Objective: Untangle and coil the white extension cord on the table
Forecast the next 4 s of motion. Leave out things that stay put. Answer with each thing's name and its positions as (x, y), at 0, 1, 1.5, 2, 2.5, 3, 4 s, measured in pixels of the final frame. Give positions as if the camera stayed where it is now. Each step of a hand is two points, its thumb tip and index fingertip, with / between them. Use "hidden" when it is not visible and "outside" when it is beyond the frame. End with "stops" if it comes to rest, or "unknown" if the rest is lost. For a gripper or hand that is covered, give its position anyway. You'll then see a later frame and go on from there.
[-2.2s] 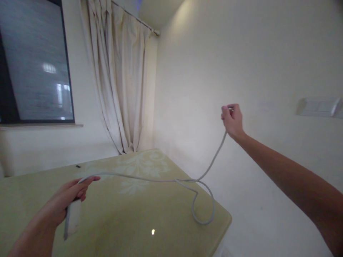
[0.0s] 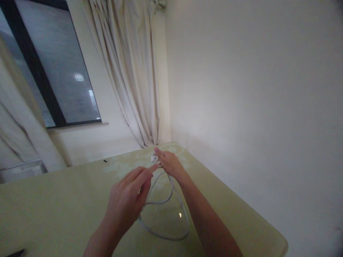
white extension cord with power strip: (162, 201) (136, 214) (133, 212) (142, 226) (176, 182) (169, 162) (157, 168)
left hand: (149, 178)/(156, 165) (124, 174)/(135, 162) (127, 167)/(126, 175) (148, 171)/(138, 190) (108, 167)/(107, 184) (117, 165)/(121, 177) (147, 170)/(144, 162)
right hand: (154, 147)/(158, 163) (145, 183)/(149, 184) (131, 173)/(130, 172) (161, 193)/(166, 204) (239, 166)/(247, 177) (200, 131)/(201, 138) (150, 152)/(150, 154)

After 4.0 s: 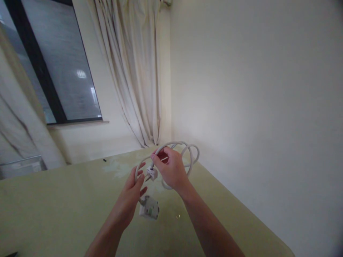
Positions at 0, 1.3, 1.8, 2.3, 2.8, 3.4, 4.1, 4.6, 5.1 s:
white extension cord with power strip: (159, 171) (136, 178) (129, 179) (136, 182) (138, 180) (129, 171) (147, 186) (143, 194) (142, 191)
left hand: (148, 172)/(145, 164) (117, 165)/(113, 165) (129, 171)/(118, 160) (139, 167)/(133, 159) (141, 171)/(137, 160) (86, 171)/(83, 167) (142, 196)/(139, 183) (150, 182)/(149, 179) (146, 174)/(142, 164)
right hand: (152, 155)/(152, 156) (138, 167)/(141, 168) (119, 200)/(132, 182) (139, 178)/(141, 175) (150, 165)/(147, 164) (187, 148)/(185, 148) (164, 148)/(165, 148) (157, 157)/(162, 166) (155, 160)/(151, 166)

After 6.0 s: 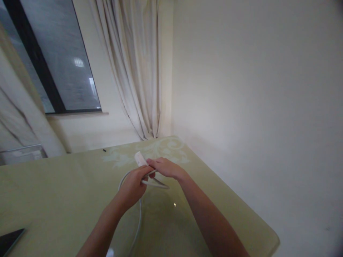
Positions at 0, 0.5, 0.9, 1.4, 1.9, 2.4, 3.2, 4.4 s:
white extension cord with power strip: (144, 182) (150, 179) (163, 172) (164, 170) (165, 155) (157, 151) (139, 158) (135, 167)
left hand: (145, 180)/(156, 178) (140, 181)/(152, 176) (150, 187)/(146, 177) (145, 194)/(143, 197) (122, 166)/(123, 169) (125, 160)/(125, 161) (119, 161)/(112, 166) (118, 158)/(121, 156)
right hand: (147, 160)/(151, 174) (170, 140)/(169, 145) (193, 132)/(193, 136) (196, 132)/(198, 137) (207, 130)/(214, 131) (198, 127)/(202, 131) (181, 136)/(182, 135) (172, 136)/(161, 141)

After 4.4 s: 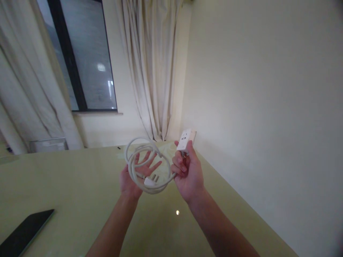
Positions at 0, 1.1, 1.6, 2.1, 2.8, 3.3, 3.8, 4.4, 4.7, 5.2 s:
white extension cord with power strip: (152, 166) (135, 162) (146, 159) (153, 163) (156, 159) (148, 168) (134, 177) (174, 181) (166, 199) (178, 193)
left hand: (135, 156)/(138, 154) (118, 155)/(121, 151) (118, 158)/(122, 157) (127, 154)/(125, 158) (136, 157)/(149, 156) (132, 151)/(150, 150) (126, 158)/(140, 156) (137, 160)/(148, 162) (168, 185)/(162, 189) (98, 162)/(97, 170)
right hand: (189, 140)/(178, 143) (179, 144)/(173, 150) (197, 136)/(192, 142) (208, 133)/(206, 139) (194, 141)/(192, 144) (167, 154)/(173, 147) (152, 164)/(152, 163) (166, 162)/(163, 159) (162, 161)/(162, 158) (227, 152)/(233, 159)

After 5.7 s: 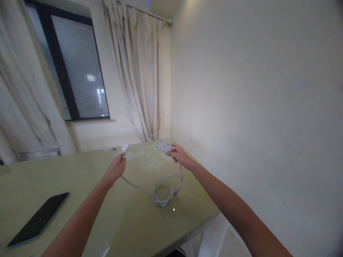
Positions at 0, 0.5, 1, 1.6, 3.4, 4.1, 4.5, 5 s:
white extension cord with power strip: (162, 186) (169, 195) (163, 188) (149, 179) (146, 198) (146, 182) (134, 191) (124, 172)
right hand: (166, 154)/(168, 148) (169, 183)/(170, 174) (173, 166)/(172, 167) (160, 166)/(157, 161) (160, 168)/(157, 167) (163, 180)/(168, 173) (143, 206)/(145, 191) (126, 180)/(128, 172)

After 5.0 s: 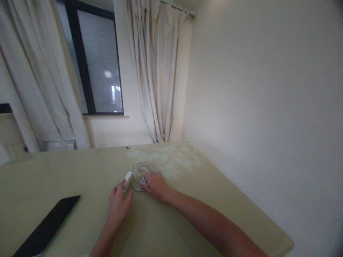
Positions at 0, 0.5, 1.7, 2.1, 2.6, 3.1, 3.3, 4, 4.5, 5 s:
white extension cord with power strip: (139, 176) (131, 168) stops
left hand: (129, 190)/(125, 181) (126, 191)/(122, 183) (159, 211)/(160, 204) (154, 206)/(157, 204) (155, 206)/(158, 204) (156, 207)/(159, 204) (156, 207)/(159, 204) (156, 207)/(160, 205) (154, 214)/(158, 212) (155, 217)/(160, 216)
right hand: (140, 187)/(142, 176) (134, 183)/(137, 168) (155, 205)/(151, 199) (158, 205)/(152, 199) (158, 205)/(153, 200) (158, 206)/(152, 199) (158, 206)/(152, 199) (158, 207)/(152, 199) (155, 212)/(150, 201) (154, 217)/(149, 206)

